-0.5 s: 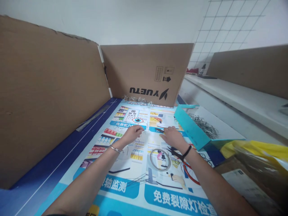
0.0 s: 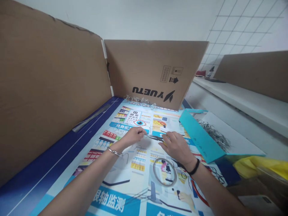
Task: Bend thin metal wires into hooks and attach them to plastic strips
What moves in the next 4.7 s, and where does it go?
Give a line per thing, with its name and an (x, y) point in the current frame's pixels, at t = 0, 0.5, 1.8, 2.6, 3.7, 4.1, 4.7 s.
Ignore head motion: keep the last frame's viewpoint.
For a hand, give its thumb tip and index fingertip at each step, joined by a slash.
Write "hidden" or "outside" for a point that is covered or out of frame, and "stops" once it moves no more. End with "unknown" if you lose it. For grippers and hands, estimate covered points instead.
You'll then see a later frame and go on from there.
needle-nose pliers with yellow-black handles: (159, 139) (159, 141) (157, 141) (156, 144) stops
clear plastic strip with wire hooks: (147, 135) (147, 137) (149, 138) (147, 142) stops
left hand: (143, 134)/(147, 136) (145, 137)/(147, 138) (148, 134)/(147, 136) (150, 136)/(146, 140) stops
right hand: (161, 143)/(163, 139) (160, 145)/(162, 139) (160, 145)/(161, 139) (159, 147)/(159, 141) stops

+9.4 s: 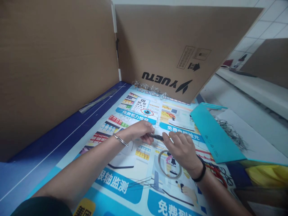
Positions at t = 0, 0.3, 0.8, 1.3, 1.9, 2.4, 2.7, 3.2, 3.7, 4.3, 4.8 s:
clear plastic strip with wire hooks: (152, 134) (152, 133) (152, 133) (154, 132) (154, 132) (154, 132) (154, 132) (154, 131) (155, 131) (154, 128) (156, 127)
right hand: (168, 141)/(163, 135) (168, 140)/(163, 135) (167, 140)/(163, 135) (164, 139)/(164, 135) (161, 140)/(164, 136) (162, 141)/(163, 135) (162, 141)/(164, 136) (161, 141)/(165, 141) (161, 143)/(163, 143) (164, 140)/(166, 140) (164, 140)/(167, 141)

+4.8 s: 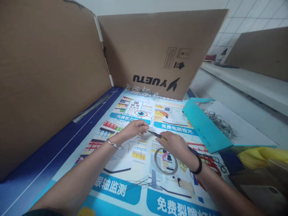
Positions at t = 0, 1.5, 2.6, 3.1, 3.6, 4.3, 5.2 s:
needle-nose pliers with yellow-black handles: (159, 136) (168, 137) (164, 137) (162, 138) stops
left hand: (148, 128)/(148, 129) (139, 136)/(138, 137) (137, 136)/(138, 140) (139, 135)/(139, 137) (144, 129)/(147, 128) (148, 130)/(147, 132) (150, 127)/(151, 131)
right hand: (158, 138)/(161, 139) (169, 139)/(173, 140) (166, 140)/(167, 137) (165, 141)/(166, 137) (164, 140)/(164, 136) (162, 143)/(162, 141) (163, 142)/(164, 140)

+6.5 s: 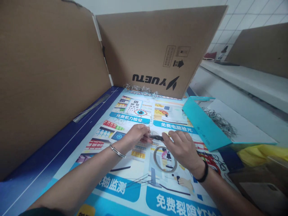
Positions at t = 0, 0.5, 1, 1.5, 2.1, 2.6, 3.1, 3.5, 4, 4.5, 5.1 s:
left hand: (152, 127)/(150, 132) (152, 126)/(150, 132) (152, 126)/(151, 131) (153, 130)/(151, 135) (148, 129)/(149, 132) (151, 131)/(151, 136) stops
right hand: (167, 139)/(163, 135) (166, 140)/(163, 136) (163, 142)/(163, 139) (162, 144)/(166, 146) (163, 140)/(164, 136) (164, 143)/(160, 137) stops

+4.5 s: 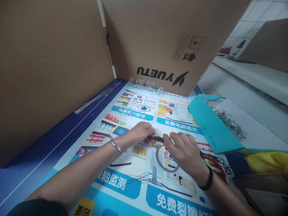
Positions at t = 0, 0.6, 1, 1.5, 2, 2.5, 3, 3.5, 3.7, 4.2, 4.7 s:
needle-nose pliers with yellow-black handles: (160, 139) (160, 139) (160, 139) (159, 139) (159, 139) (162, 140) (164, 143) (169, 132) stops
clear plastic strip with wire hooks: (156, 134) (156, 134) (155, 134) (156, 134) (156, 133) (158, 133) (158, 136) (154, 128) (154, 129) (149, 127) hidden
left hand: (156, 131)/(155, 135) (155, 131)/(155, 136) (156, 132)/(155, 136) (155, 132)/(155, 137) (156, 130)/(154, 135) (156, 129)/(155, 135) (157, 132)/(157, 137) (151, 127)/(150, 131) (152, 128)/(152, 132) (146, 124)/(146, 127) (133, 124)/(133, 127)
right hand: (168, 142)/(164, 136) (168, 142)/(164, 136) (167, 141)/(164, 136) (167, 142)/(164, 137) (166, 142)/(165, 137) (164, 144)/(167, 143) (164, 147)/(168, 147) (170, 136)/(171, 133) stops

